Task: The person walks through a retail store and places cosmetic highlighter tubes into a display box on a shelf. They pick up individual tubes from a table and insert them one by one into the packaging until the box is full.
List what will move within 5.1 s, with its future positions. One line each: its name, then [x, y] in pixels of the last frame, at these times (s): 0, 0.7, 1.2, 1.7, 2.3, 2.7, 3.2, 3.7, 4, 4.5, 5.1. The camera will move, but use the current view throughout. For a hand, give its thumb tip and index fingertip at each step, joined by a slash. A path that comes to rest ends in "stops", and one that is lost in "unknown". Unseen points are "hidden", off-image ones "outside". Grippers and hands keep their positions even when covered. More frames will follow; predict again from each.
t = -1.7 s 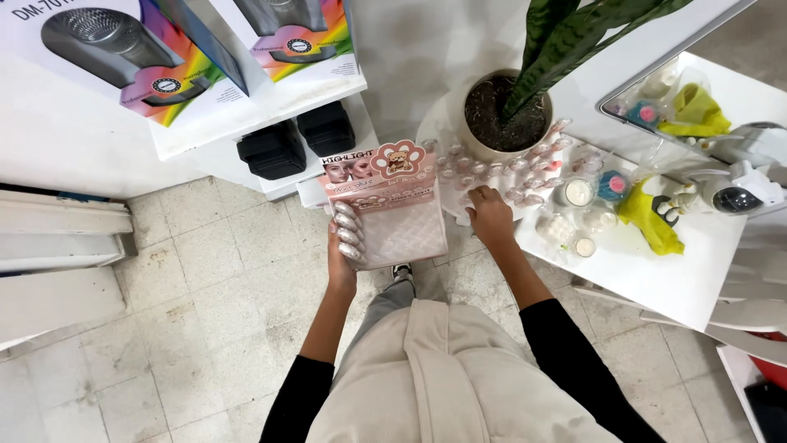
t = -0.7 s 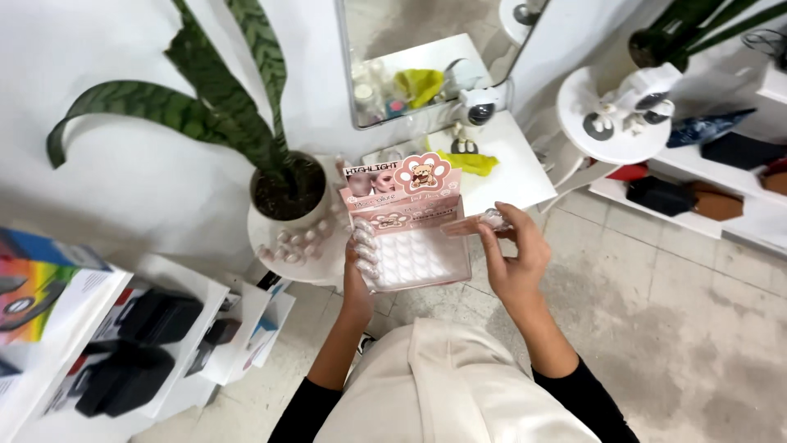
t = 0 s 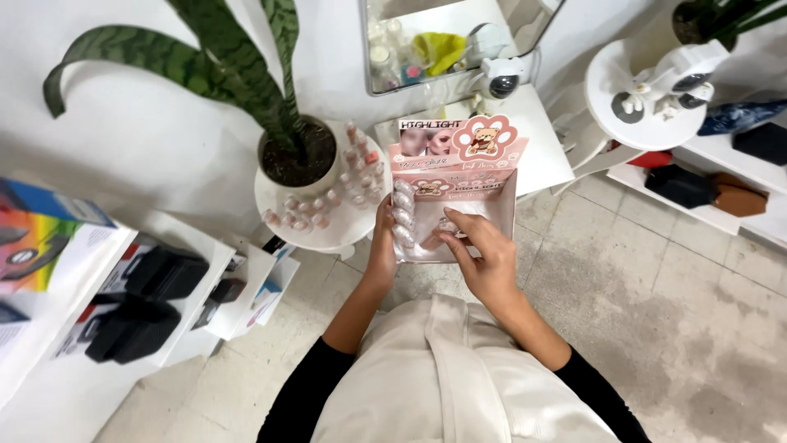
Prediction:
pink highlighter display box: [454, 201] [390, 201] [323, 230] [266, 283] [272, 274] [274, 258] [295, 254] [312, 250] [306, 247] [273, 290] [273, 299]
pink highlighter tube: [440, 233] [369, 246] [319, 278] [273, 320] [275, 313] [275, 297] [286, 307] [305, 303] [294, 297] [277, 329] [281, 337]
pink highlighter tube: hidden hidden hidden hidden [329, 215] [344, 194] [265, 289] [262, 302] [287, 281] [267, 320] [270, 329]
left hand: [385, 209]/[396, 191] [334, 233]/[332, 217] [270, 274]/[268, 256] [227, 329]/[229, 311] [229, 318]/[232, 301] [231, 300]/[237, 282] [232, 301]/[245, 270] [253, 295]/[257, 270] [242, 287]/[254, 261] [229, 337]/[230, 319] [235, 348]/[238, 328]
right hand: [444, 236]/[447, 210] [374, 254]/[364, 228] [343, 242]/[330, 218] [338, 204]/[330, 196] [335, 225]/[329, 219] [351, 183]/[351, 178] [277, 285]/[259, 269] [284, 305]/[246, 297] [302, 262]/[264, 248] [316, 204]/[305, 197] [317, 206]/[312, 203]

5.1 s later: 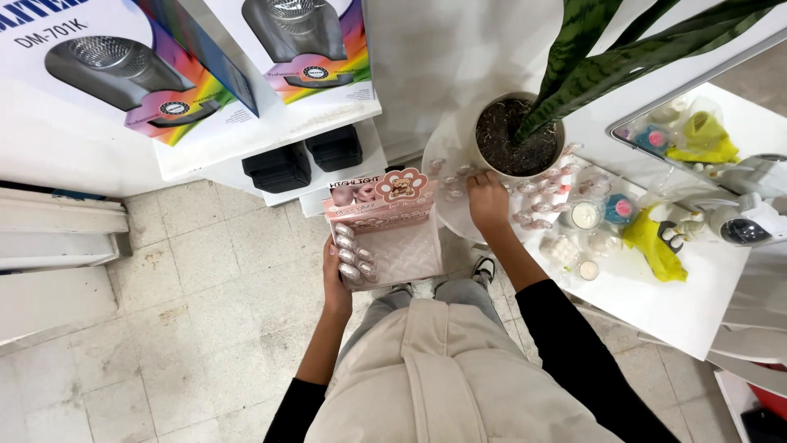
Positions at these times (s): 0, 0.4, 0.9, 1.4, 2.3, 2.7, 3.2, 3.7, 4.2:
pink highlighter display box: [385, 234] [396, 227] [427, 220] [431, 225] [363, 218] [378, 235] [406, 221] [438, 237] [443, 223]
pink highlighter tube: [366, 268] [375, 259] [394, 259] [400, 265] [345, 256] [357, 269] [380, 254] [398, 268] [406, 258]
pink highlighter tube: [364, 255] [373, 245] [396, 244] [400, 247] [342, 240] [355, 254] [380, 238] [402, 253] [411, 242]
pink highlighter tube: [471, 176] [496, 183] [420, 243] [401, 240] [337, 226] [351, 242] [379, 224] [407, 238] [414, 226]
pink highlighter tube: hidden hidden hidden hidden [431, 165] [434, 161] [502, 203] [413, 233] [413, 218]
left hand: [331, 247]/[340, 230] [342, 236]/[351, 218] [360, 225]/[375, 201] [365, 233]/[375, 209] [310, 239]/[322, 224] [323, 249]/[334, 232] [348, 227]/[359, 209] [371, 228]/[391, 205] [380, 228]/[388, 203]
right hand: [475, 188]/[473, 182] [503, 191]/[505, 179] [432, 248]/[435, 229] [415, 256]/[404, 233] [456, 173]/[452, 158] [436, 166]/[437, 161] [535, 223]/[546, 204] [424, 244]/[426, 226] [434, 237]/[417, 206]

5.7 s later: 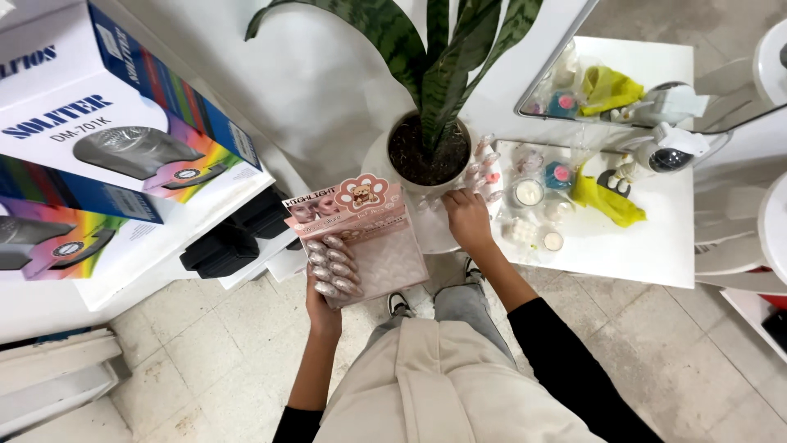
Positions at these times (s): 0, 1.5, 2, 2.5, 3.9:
pink highlighter display box: [360, 246] [379, 242] [382, 242] [392, 235] [409, 245]
pink highlighter tube: [346, 285] [361, 282] [361, 284] [370, 276] [384, 281]
pink highlighter tube: [342, 271] [358, 266] [359, 266] [368, 258] [382, 264]
pink highlighter tube: [338, 256] [354, 252] [355, 252] [366, 244] [381, 250]
pink highlighter tube: [333, 242] [350, 240] [352, 240] [363, 231] [380, 239]
pink highlighter tube: [448, 197] [379, 253] [362, 245] [384, 230] [399, 240]
left hand: [309, 270]/[324, 253] [322, 268]/[332, 243] [322, 269]/[336, 246] [332, 259]/[346, 238] [349, 263]/[362, 243]
right hand: [453, 207]/[444, 198] [384, 256]/[388, 245] [371, 248]/[367, 235] [391, 240]/[386, 227] [421, 266]/[426, 243]

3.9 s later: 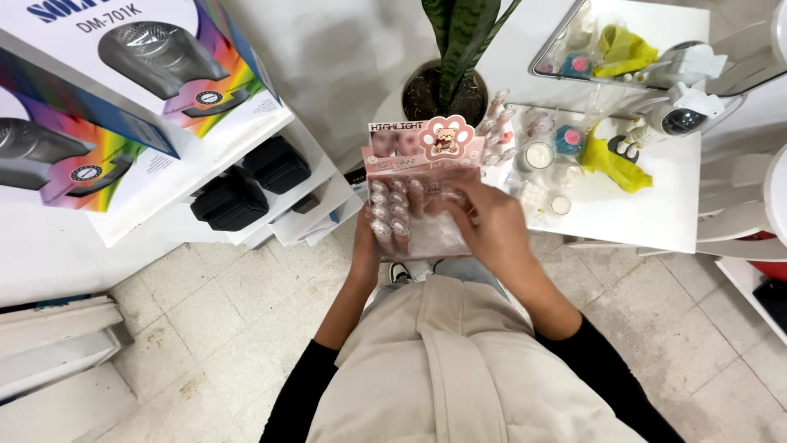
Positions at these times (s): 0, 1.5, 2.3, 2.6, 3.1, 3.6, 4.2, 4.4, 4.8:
pink highlighter display box: [425, 194] [420, 198] [433, 184] [421, 187] [407, 194] [358, 200] [405, 205] [409, 200] [415, 187]
pink highlighter tube: [400, 230] [395, 235] [408, 222] [399, 228] [390, 237] [346, 240] [388, 244] [395, 238] [403, 229]
pink highlighter tube: [398, 213] [393, 218] [408, 204] [397, 210] [387, 220] [341, 224] [384, 228] [389, 224] [398, 212]
pink highlighter tube: [397, 199] [392, 203] [406, 189] [395, 195] [383, 204] [336, 209] [380, 214] [384, 209] [392, 199]
pink highlighter tube: [397, 187] [391, 188] [405, 176] [392, 181] [380, 189] [330, 196] [376, 200] [380, 196] [387, 185]
pink highlighter tube: [416, 190] [408, 189] [424, 175] [411, 178] [399, 187] [348, 192] [394, 196] [397, 191] [404, 179]
pink highlighter tube: [443, 202] [412, 205] [426, 193] [415, 195] [402, 201] [353, 204] [399, 209] [402, 204] [409, 192]
pink highlighter tube: hidden [509, 146] [494, 197] [426, 220] [401, 219] [359, 219] [404, 225] [408, 220] [415, 207]
pink highlighter tube: hidden [499, 99] [499, 99] [499, 99] [499, 99] [499, 99] [504, 97] [495, 101] [533, 72]
left hand: [366, 210]/[377, 193] [365, 210]/[382, 201] [374, 202]/[383, 185] [362, 208]/[371, 189] [349, 221]/[355, 201] [306, 227]/[315, 208] [355, 226]/[364, 212] [360, 222]/[369, 209] [366, 213]/[374, 195]
right hand: [446, 204]/[452, 179] [515, 165]/[514, 141] [495, 202]/[519, 186] [428, 228]/[434, 204] [410, 235]/[402, 206] [526, 159]/[532, 147] [510, 99]/[506, 84] [496, 104]/[491, 91] [541, 71]/[543, 57]

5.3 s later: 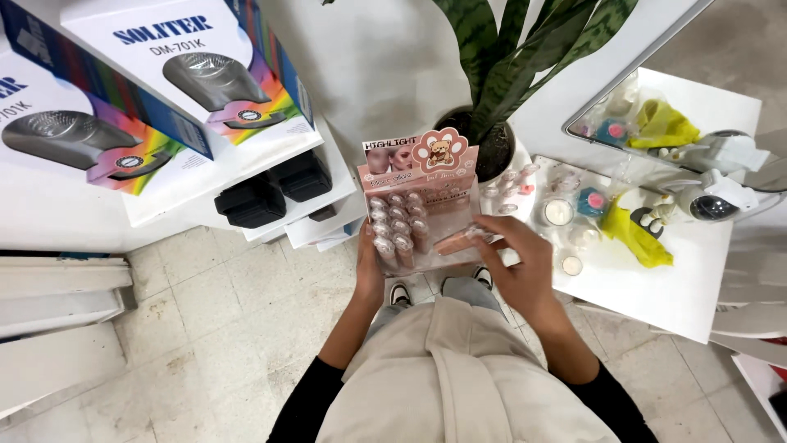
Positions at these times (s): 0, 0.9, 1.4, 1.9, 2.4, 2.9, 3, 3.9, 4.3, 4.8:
pink highlighter display box: [423, 209] [408, 220] [381, 216] [358, 232] [363, 237] [396, 230] [399, 230] [404, 229] [394, 226] [363, 235]
pink highlighter tube: [403, 245] [391, 256] [362, 250] [341, 266] [347, 271] [371, 264] [374, 265] [376, 268] [370, 263] [341, 268]
pink highlighter tube: [400, 228] [388, 240] [359, 233] [338, 250] [343, 254] [371, 247] [373, 248] [376, 249] [368, 243] [339, 251]
pink highlighter tube: [397, 214] [385, 226] [358, 219] [335, 237] [341, 241] [371, 232] [373, 233] [378, 233] [367, 229] [337, 237]
pink highlighter tube: [396, 201] [383, 212] [356, 206] [334, 225] [339, 229] [370, 220] [374, 219] [377, 218] [367, 215] [336, 225]
pink highlighter tube: [414, 199] [402, 212] [374, 206] [351, 223] [355, 227] [388, 220] [391, 219] [395, 218] [384, 214] [352, 222]
pink highlighter tube: [417, 213] [405, 226] [376, 218] [353, 235] [359, 238] [389, 234] [391, 233] [398, 233] [386, 228] [355, 235]
pink highlighter tube: [419, 228] [407, 240] [378, 232] [356, 248] [361, 251] [389, 247] [391, 248] [396, 250] [387, 243] [358, 248]
pink highlighter tube: [461, 240] [399, 261] [379, 250] [359, 265] [365, 268] [390, 264] [392, 265] [397, 268] [390, 261] [361, 265]
pink highlighter tube: hidden hidden hidden [439, 204] [433, 216] [415, 234] [410, 234] [408, 224] [403, 216] [369, 225]
left hand: [366, 226]/[380, 207] [350, 237]/[359, 219] [326, 233]/[333, 217] [307, 252]/[314, 236] [312, 257]/[320, 241] [338, 241]/[352, 223] [341, 241]/[355, 223] [343, 243]/[353, 224] [336, 242]/[347, 223] [307, 256]/[322, 240]
right hand: [477, 240]/[476, 217] [400, 267]/[395, 245] [454, 229]/[461, 202] [442, 216]/[435, 202] [432, 220]/[436, 214] [414, 242]/[423, 224] [410, 241]/[418, 224] [407, 239]/[419, 226] [441, 219]/[447, 208] [433, 206]/[426, 187]

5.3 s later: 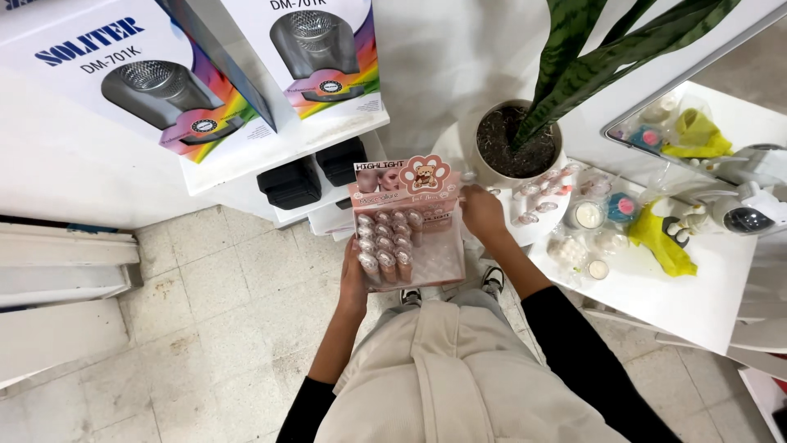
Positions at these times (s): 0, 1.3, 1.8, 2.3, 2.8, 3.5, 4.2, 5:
pink highlighter display box: [408, 230] [437, 227] [441, 226] [435, 224] [432, 223] [416, 228] [423, 216] [424, 217]
pink highlighter tube: [386, 261] [409, 264] [414, 263] [407, 264] [408, 261] [392, 264] [401, 253] [403, 256]
pink highlighter tube: [385, 244] [410, 245] [414, 245] [408, 246] [408, 242] [392, 246] [400, 235] [403, 239]
pink highlighter tube: [384, 230] [410, 230] [415, 229] [409, 229] [408, 226] [391, 232] [399, 221] [401, 223]
pink highlighter tube: [382, 218] [410, 215] [416, 215] [410, 214] [407, 211] [390, 218] [399, 206] [401, 208]
pink highlighter tube: [398, 217] [428, 216] [434, 216] [429, 214] [426, 211] [408, 217] [417, 205] [419, 208]
pink highlighter tube: [401, 229] [430, 231] [434, 230] [429, 229] [428, 226] [409, 230] [419, 219] [422, 222]
pink highlighter tube: [402, 242] [430, 248] [434, 247] [430, 245] [428, 242] [410, 245] [420, 234] [423, 237]
pink highlighter tube: [403, 261] [429, 266] [433, 266] [429, 265] [427, 260] [411, 262] [420, 252] [424, 255]
pink highlighter tube: [416, 219] [446, 216] [452, 216] [447, 214] [444, 211] [425, 216] [435, 205] [438, 210]
pink highlighter tube: [465, 197] [453, 238] [456, 238] [451, 235] [446, 227] [427, 232] [436, 220] [441, 222]
pink highlighter tube: hidden hidden hidden hidden hidden [494, 197] [528, 212] [444, 239]
left hand: [353, 245]/[363, 230] [378, 238]/[392, 218] [381, 236]/[396, 217] [377, 239]/[387, 217] [376, 234]/[382, 213] [363, 242]/[371, 224] [370, 231]/[377, 214] [368, 233]/[374, 216]
right hand: [464, 203]/[464, 195] [451, 246]/[459, 222] [458, 247]/[460, 224] [448, 245]/[446, 215] [508, 219]/[514, 194] [497, 207]/[490, 195] [542, 204]/[539, 204] [438, 247]/[454, 242]

